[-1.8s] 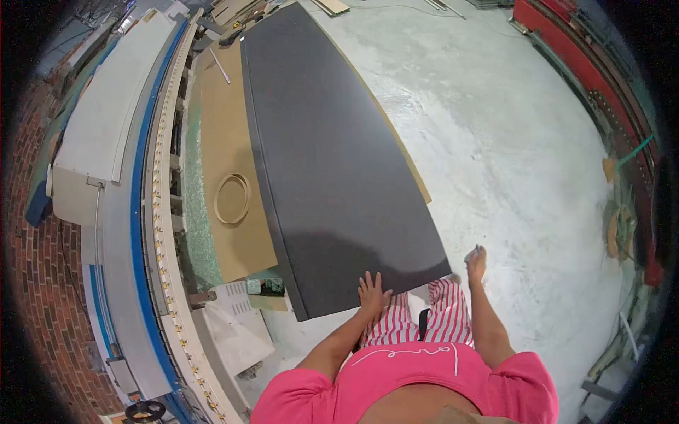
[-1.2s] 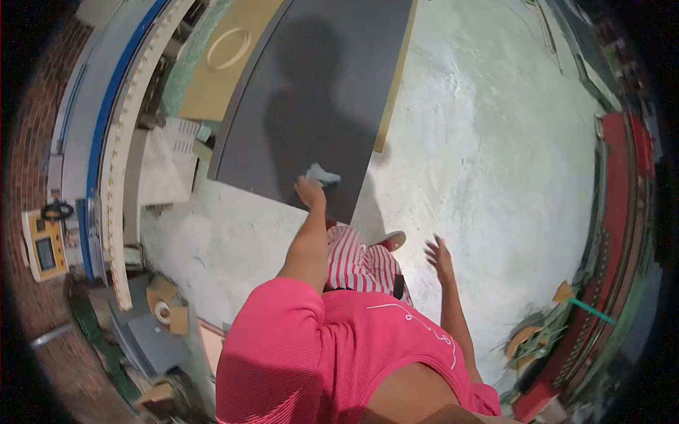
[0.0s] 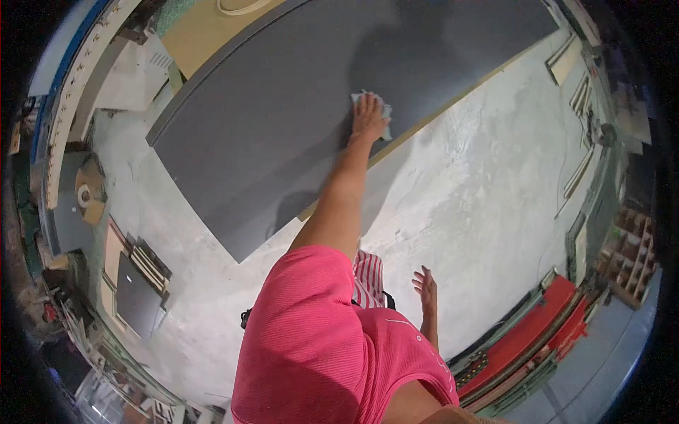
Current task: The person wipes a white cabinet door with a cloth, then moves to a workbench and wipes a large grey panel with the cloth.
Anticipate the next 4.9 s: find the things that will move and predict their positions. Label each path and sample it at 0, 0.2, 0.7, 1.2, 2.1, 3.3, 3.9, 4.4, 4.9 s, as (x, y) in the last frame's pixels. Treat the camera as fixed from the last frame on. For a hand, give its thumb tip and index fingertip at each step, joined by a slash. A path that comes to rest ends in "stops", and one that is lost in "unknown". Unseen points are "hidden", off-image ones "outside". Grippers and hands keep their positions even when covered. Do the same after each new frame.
light blue-grey wiping cloth: (371, 112) (385, 108) (374, 85) (474, 50) (431, 40) (435, 39) (439, 12) outside outside
left hand: (386, 116)/(376, 96) (385, 115)/(367, 96) (349, 86)/(328, 85) (368, 64)/(348, 59) (367, 64)/(348, 57) (389, 39)/(370, 39) (414, 18)/(397, 14) (414, 16)/(396, 11) (420, 21)/(404, 17)
right hand: (429, 269)/(423, 266) (433, 229)/(437, 219) (369, 100)/(368, 82) (464, 48)/(475, 47) (422, 48)/(426, 35) (435, 50)/(429, 36) (436, 19)/(436, 6) (469, 1)/outside (410, 6)/outside

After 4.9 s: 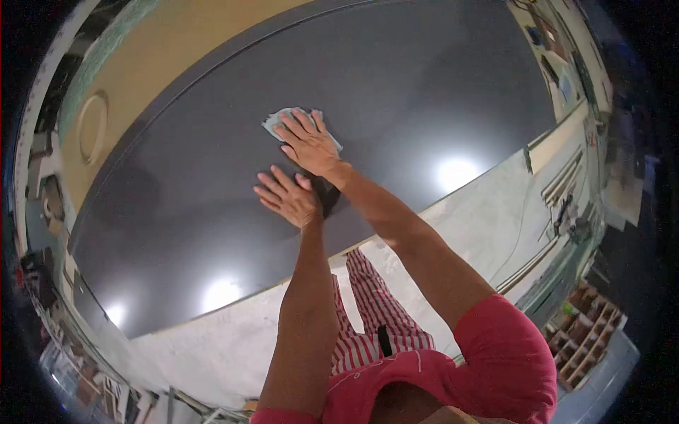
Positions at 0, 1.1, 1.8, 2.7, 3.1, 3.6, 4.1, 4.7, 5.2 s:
light blue-grey wiping cloth: (297, 128) (435, 62) (448, 53) (437, 18) (399, 73) (477, 18) (483, 60) (534, 88) (501, 12)
left hand: (298, 174)/(272, 168) (296, 169)/(271, 162) (297, 168)/(271, 163) (297, 163)/(270, 161) (300, 155)/(271, 159) (443, 46)/(426, 33) (446, 40)/(430, 27) stops
right hand: (287, 147)/(283, 122) (414, 60)/(429, 52) (421, 57)/(439, 46) (425, 22)/(435, 16) (391, 94)/(388, 68) (465, 18)/(471, 9) (489, 77)/(479, 62) (528, 86)/(536, 87) (492, 9)/(498, 7)

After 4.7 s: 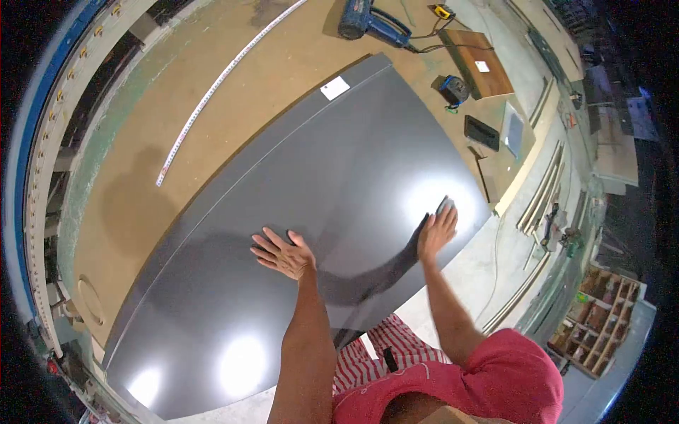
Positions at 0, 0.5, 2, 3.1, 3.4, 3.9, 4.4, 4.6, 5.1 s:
light blue-grey wiping cloth: (443, 210) (379, 109) (454, 210) (349, 209) (342, 315) (354, 292) (422, 212) (430, 203) (445, 195)
right hand: (433, 214)/(449, 205) (362, 115)/(374, 100) (444, 216)/(456, 203) (334, 226)/(338, 201) (324, 331)/(314, 314) (348, 313)/(340, 296) (413, 228)/(416, 208) (423, 218)/(428, 199) (434, 205)/(441, 187)

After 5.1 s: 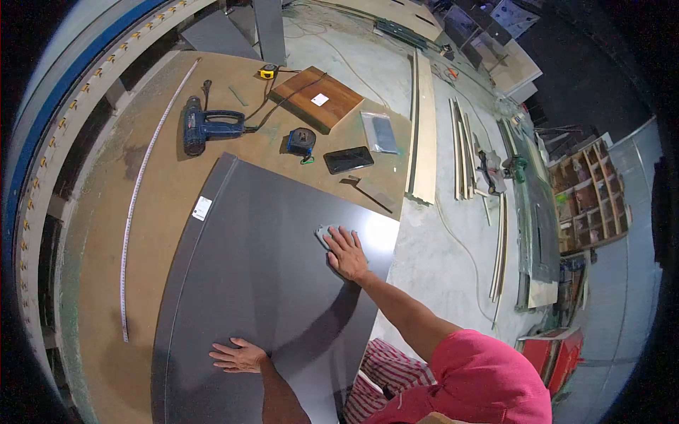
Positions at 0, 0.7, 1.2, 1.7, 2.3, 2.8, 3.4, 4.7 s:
light blue-grey wiping cloth: (334, 240) (313, 261) (287, 338) (332, 240) (368, 267) (370, 237) (270, 204) (197, 223)
right hand: (330, 254)/(326, 236) (301, 274)/(305, 252) (287, 356)/(271, 342) (326, 258)/(323, 238) (359, 278)/(366, 260) (358, 249)/(370, 229) (257, 214)/(267, 194) (195, 228)/(190, 217)

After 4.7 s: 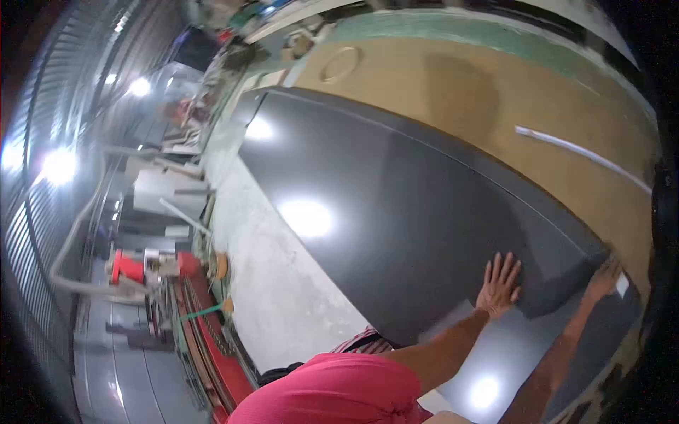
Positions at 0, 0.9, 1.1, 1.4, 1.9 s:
light blue-grey wiping cloth: (612, 266) (622, 287) (632, 309) (621, 320) (581, 268)
right hand: (610, 263)/(618, 257) (611, 287)/(624, 285) (626, 300)/(635, 304) (621, 307)/(622, 319) (569, 261)/(584, 261)

